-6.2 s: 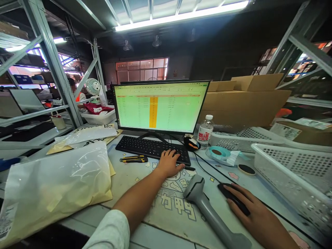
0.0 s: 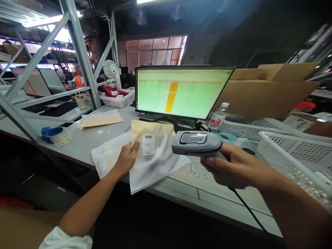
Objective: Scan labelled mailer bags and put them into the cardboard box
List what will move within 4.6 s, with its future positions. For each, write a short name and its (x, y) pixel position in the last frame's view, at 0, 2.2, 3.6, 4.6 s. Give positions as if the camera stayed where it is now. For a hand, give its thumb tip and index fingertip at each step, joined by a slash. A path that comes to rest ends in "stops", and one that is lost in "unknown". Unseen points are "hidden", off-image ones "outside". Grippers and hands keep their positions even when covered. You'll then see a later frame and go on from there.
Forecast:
grey handheld barcode scanner: (210, 151) (212, 172) (210, 161) (178, 226)
large white-and-yellow mailer bag with corner label: (112, 156) (156, 154) (152, 175) (154, 175)
white-and-yellow mailer bag with barcode label: (156, 154) (158, 136) stops
left hand: (141, 140)/(144, 145) (129, 145)/(125, 142) (123, 170)/(121, 170) (127, 167)/(124, 164)
right hand: (200, 158)/(207, 164) (199, 202)/(198, 190) (209, 166)/(209, 166) outside/(188, 231)

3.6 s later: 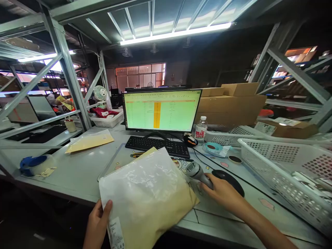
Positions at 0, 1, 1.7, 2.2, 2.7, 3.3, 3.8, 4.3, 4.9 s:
grey handheld barcode scanner: (200, 176) outside (163, 241) (159, 225) (203, 165) (186, 174) (182, 177) (151, 208) (124, 228)
large white-and-yellow mailer bag with corner label: (145, 201) (146, 200) (144, 192) (140, 188) (142, 175) (140, 187) (140, 187) (136, 180) (133, 183)
left hand: (111, 199)/(111, 199) (115, 195)/(114, 191) (118, 183)/(116, 182) (117, 183)/(115, 184) (110, 172)/(103, 169) (187, 220)/(190, 237) (190, 232)/(196, 241) (119, 231)/(135, 231) (126, 224)/(131, 219)
right hand: (200, 181)/(200, 181) outside unknown

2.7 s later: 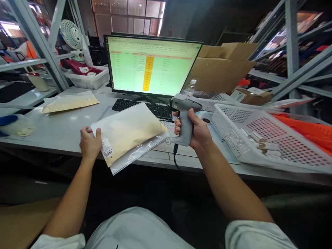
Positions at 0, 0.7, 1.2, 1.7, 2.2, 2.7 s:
grey handheld barcode scanner: (185, 118) (170, 124) (166, 126) (138, 150) (115, 165) (156, 129)
large white-and-yellow mailer bag with corner label: (130, 131) (128, 137) (128, 137) (124, 135) (121, 137) (122, 143)
left hand: (99, 130)/(90, 128) (164, 156)/(164, 165) (165, 162)/(168, 167) (111, 169)/(124, 168) (116, 165)/(120, 162) (102, 161)/(101, 158)
right hand: (187, 103)/(174, 114) (173, 118)/(160, 122) (163, 125)/(156, 126) (142, 162)/(143, 153) (121, 176)/(123, 172) (155, 138)/(157, 136)

